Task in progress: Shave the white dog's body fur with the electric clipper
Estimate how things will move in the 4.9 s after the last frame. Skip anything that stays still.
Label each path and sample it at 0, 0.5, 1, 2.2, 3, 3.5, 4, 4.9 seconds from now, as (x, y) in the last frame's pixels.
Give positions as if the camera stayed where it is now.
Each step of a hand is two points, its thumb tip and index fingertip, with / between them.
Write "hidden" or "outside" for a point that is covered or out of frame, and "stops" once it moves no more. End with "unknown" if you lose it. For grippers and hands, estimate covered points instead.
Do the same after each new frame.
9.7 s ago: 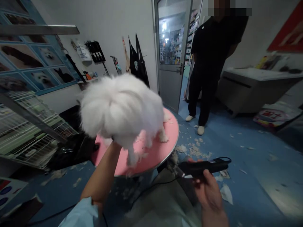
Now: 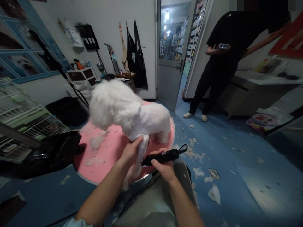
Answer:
black electric clipper: (161, 158) (166, 162) (163, 155) (168, 168) (194, 165) (191, 152) (185, 125) (181, 130)
white dog: (135, 118) (137, 116) (132, 115) hidden hidden (159, 112) (151, 107) (143, 107)
right hand: (153, 157)/(160, 153) (156, 160)/(163, 157) (159, 156)/(162, 150) (175, 162)/(171, 159) (195, 165)/(189, 161) (179, 153)/(185, 145) (170, 126)/(182, 121) (162, 133)/(171, 126)

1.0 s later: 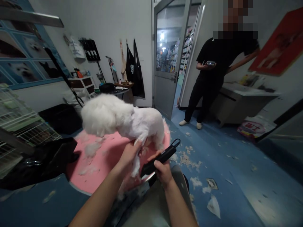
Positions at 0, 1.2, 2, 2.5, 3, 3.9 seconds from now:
black electric clipper: (159, 161) (163, 175) (188, 170) (184, 156) (178, 131) (175, 135)
white dog: (130, 122) hidden hidden (155, 119) (148, 115) (141, 114)
right hand: (154, 161)/(157, 156) (170, 168)/(167, 166) (189, 170)/(183, 167) (174, 157)/(179, 150) (165, 132)/(175, 127) (157, 139)/(166, 132)

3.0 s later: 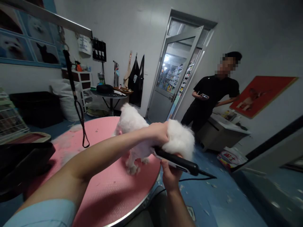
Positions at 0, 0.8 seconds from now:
white dog: (148, 136) (141, 134)
left hand: (172, 147)/(173, 136) (166, 144)/(169, 130)
right hand: (163, 160)/(173, 155) (154, 166)/(164, 159)

